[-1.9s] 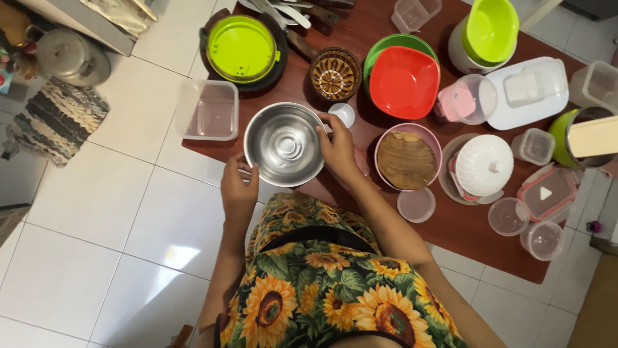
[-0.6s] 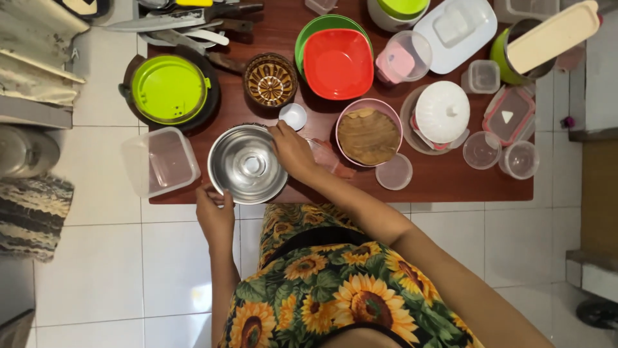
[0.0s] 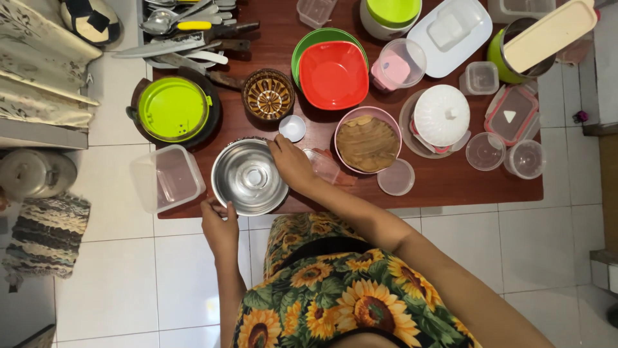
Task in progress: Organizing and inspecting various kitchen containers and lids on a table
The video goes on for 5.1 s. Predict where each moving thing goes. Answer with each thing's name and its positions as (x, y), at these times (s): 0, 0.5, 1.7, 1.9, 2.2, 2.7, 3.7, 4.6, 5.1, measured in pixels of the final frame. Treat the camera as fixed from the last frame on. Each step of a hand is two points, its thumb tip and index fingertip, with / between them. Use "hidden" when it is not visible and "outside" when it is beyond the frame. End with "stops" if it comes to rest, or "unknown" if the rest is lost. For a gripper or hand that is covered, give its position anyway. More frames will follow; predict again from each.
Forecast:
stainless steel bowl: (251, 177) (259, 185) (285, 190) (285, 190) (285, 190) (285, 190) (244, 163) (242, 189) (242, 199)
left hand: (229, 205)/(215, 200) (234, 208)/(222, 206) (394, 235)/(382, 232) (408, 234)/(397, 229) (424, 241)/(414, 215) (406, 238)/(389, 210) (232, 170)/(209, 176) (223, 201)/(226, 213) (226, 220)/(232, 224)
right hand: (274, 154)/(269, 144) (278, 162)/(274, 149) (474, 242)/(470, 236) (483, 251)/(479, 245) (476, 254)/(471, 247) (460, 254)/(454, 245) (442, 238)/(438, 231) (343, 201)/(346, 191) (319, 201)/(316, 191)

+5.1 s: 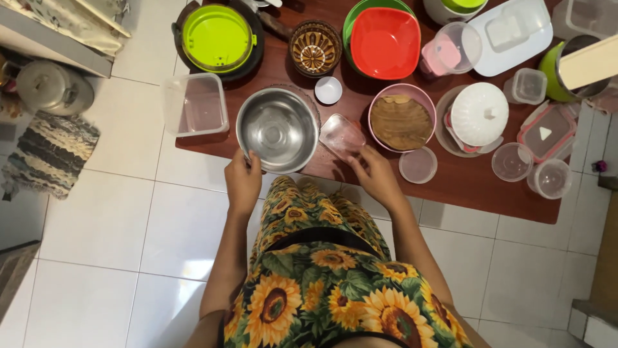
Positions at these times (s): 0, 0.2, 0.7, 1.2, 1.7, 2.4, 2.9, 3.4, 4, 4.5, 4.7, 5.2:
stainless steel bowl: (277, 130) (293, 139) (333, 156) (410, 130) (424, 112) (421, 113) (421, 127) (420, 112) stops
lime green round container with dark handle: (217, 39) (217, 39) (217, 39) (217, 39) (217, 39) (217, 39) (237, 48) (230, 31) (396, 23) (415, 32) (410, 33) (406, 37)
left hand: (251, 154)/(254, 160) (269, 162)/(271, 165) (303, 171)/(302, 180) (332, 183)/(327, 182) (315, 183)/(313, 185) (219, 62)/(206, 63) (193, 41)/(188, 29) (185, 20)/(183, 13) (354, 12)/(350, 3) (375, 22)/(371, 15) (372, 21)/(369, 16) (326, 5)/outside
right hand: (347, 158)/(345, 149) (344, 144)/(346, 129) (363, 151)/(368, 134) (434, 146)/(449, 130) (452, 132)/(458, 119) (445, 129)/(447, 125) (458, 144)/(455, 146) (492, 149)/(487, 147) (500, 157)/(495, 153) (512, 183)/(507, 178) (509, 178)/(504, 173) (502, 170)/(498, 166)

